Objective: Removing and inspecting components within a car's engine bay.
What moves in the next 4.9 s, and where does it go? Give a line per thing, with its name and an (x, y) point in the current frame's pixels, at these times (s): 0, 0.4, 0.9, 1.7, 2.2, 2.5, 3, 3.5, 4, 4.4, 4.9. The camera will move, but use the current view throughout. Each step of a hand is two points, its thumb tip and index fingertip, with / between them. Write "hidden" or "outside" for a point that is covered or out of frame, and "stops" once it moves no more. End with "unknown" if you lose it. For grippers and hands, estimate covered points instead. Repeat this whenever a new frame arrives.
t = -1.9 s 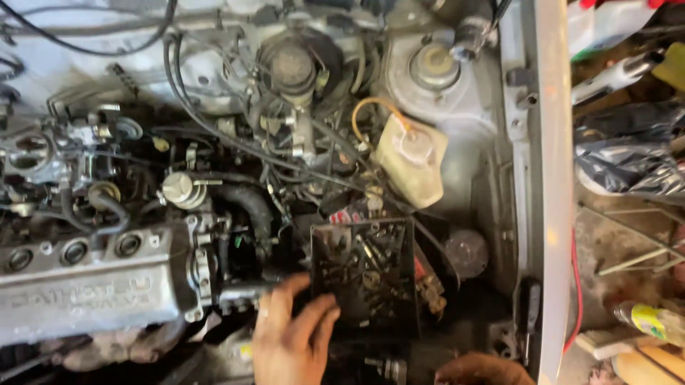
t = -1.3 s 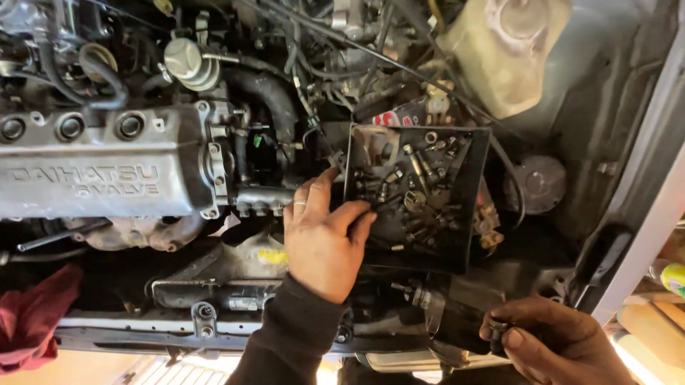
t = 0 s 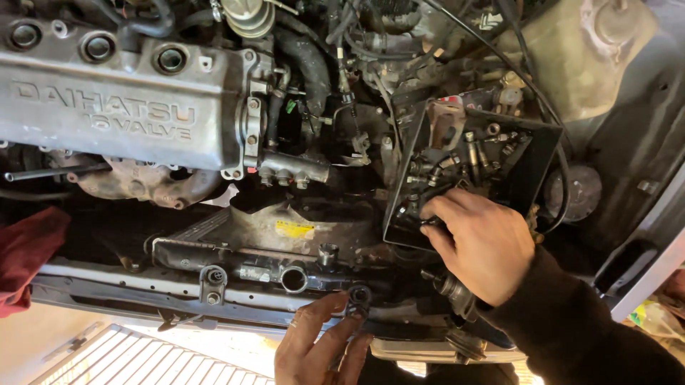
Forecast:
small flanged metal nut: hidden hidden (539, 267) (549, 310) (535, 336) (525, 339) (521, 339) (520, 340) (518, 340) (512, 346) (386, 335)
left hand: (367, 335)/(356, 323) (366, 335)/(354, 322) (371, 337)/(360, 324) (396, 351)/(387, 339) (403, 356)/(393, 340) (403, 355)/(394, 340) (405, 354)/(393, 340) (404, 354)/(393, 341) (401, 354)/(391, 342) (399, 355)/(389, 340) (355, 367)/(344, 354)
right hand: (425, 232)/(430, 217) (434, 226)/(437, 199) (554, 277)/(537, 248) (559, 326)/(560, 312) (544, 351)/(540, 336) (539, 352)/(538, 337) (536, 354)/(532, 334) (535, 355)/(530, 336) (532, 353)/(530, 337) (523, 357)/(517, 338) (406, 341)/(396, 319)

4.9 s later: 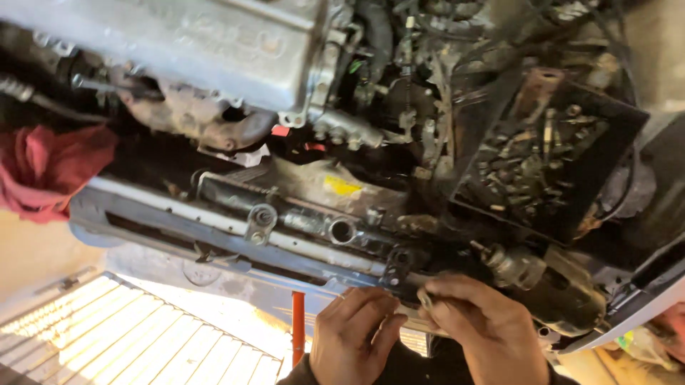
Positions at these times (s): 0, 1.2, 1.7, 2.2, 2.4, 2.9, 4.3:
small flanged metal nut: (425, 298) hidden hidden hidden outside outside outside
short steel bolt with washer: hidden hidden hidden (545, 253) (536, 373) outside outside
left hand: (402, 319)/(394, 304) (487, 212)/(486, 202) (495, 191)/(485, 202) (549, 253)/(543, 249) (547, 368)/(548, 361) outside outside

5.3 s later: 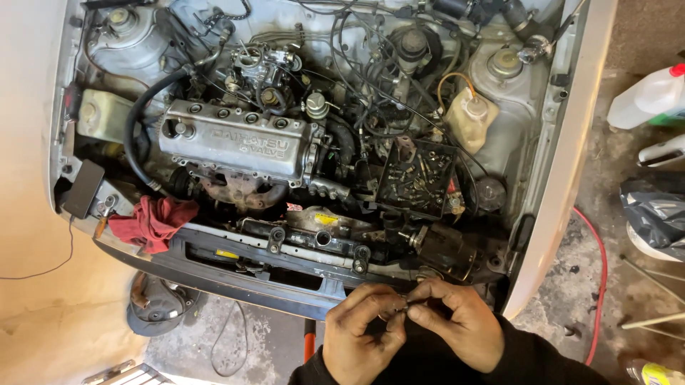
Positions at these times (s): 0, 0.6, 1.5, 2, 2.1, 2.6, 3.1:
small flanged metal nut: (407, 307) (409, 307) (406, 306) (414, 293) (420, 287) hidden hidden
short steel bolt with washer: (395, 311) (397, 313) (394, 310) (372, 301) hidden hidden hidden
left hand: (400, 315)/(399, 302) (401, 319)/(402, 303) (398, 315)/(398, 300) (390, 289)/(389, 277) (386, 268)/(384, 257) (419, 223)/(418, 222) (330, 223)/(335, 216)
right hand: (411, 312)/(410, 307) (414, 308)/(413, 315) (412, 307)/(412, 309) (419, 298)/(411, 287) (426, 292)/(416, 282) (465, 312)/(461, 278) (378, 262)/(376, 243)

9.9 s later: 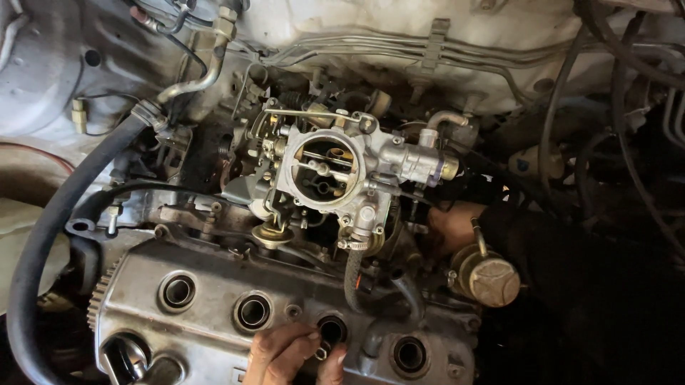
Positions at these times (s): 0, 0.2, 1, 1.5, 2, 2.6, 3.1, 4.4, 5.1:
short steel bolt with washer: (321, 352) (322, 351) (319, 355) (308, 358) (296, 363) (309, 354) hidden outside outside
left hand: (344, 344)/(312, 339) (345, 343)/(312, 340) (341, 348)/(317, 344) (329, 350)/(305, 347) (314, 360)/(293, 352) (330, 345)/(303, 342) (338, 344)/(321, 340) outside outside

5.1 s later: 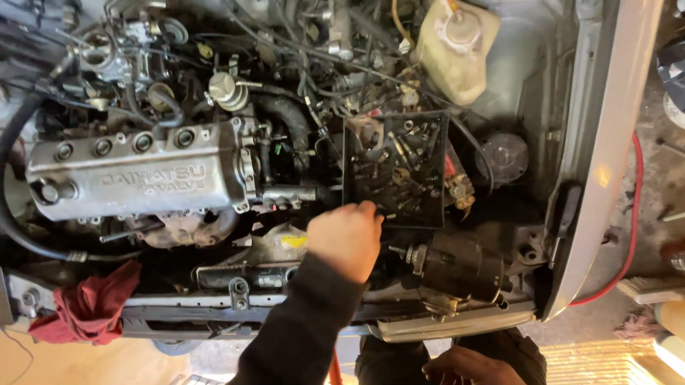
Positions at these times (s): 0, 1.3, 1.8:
short steel bolt with washer: (384, 217) (421, 291) (429, 307)
left hand: (383, 215)/(370, 218) (402, 294)/(402, 271) (346, 221)/(340, 215)
right hand: (442, 378)/(428, 368) (442, 312)/(433, 275) (457, 314)/(450, 299)

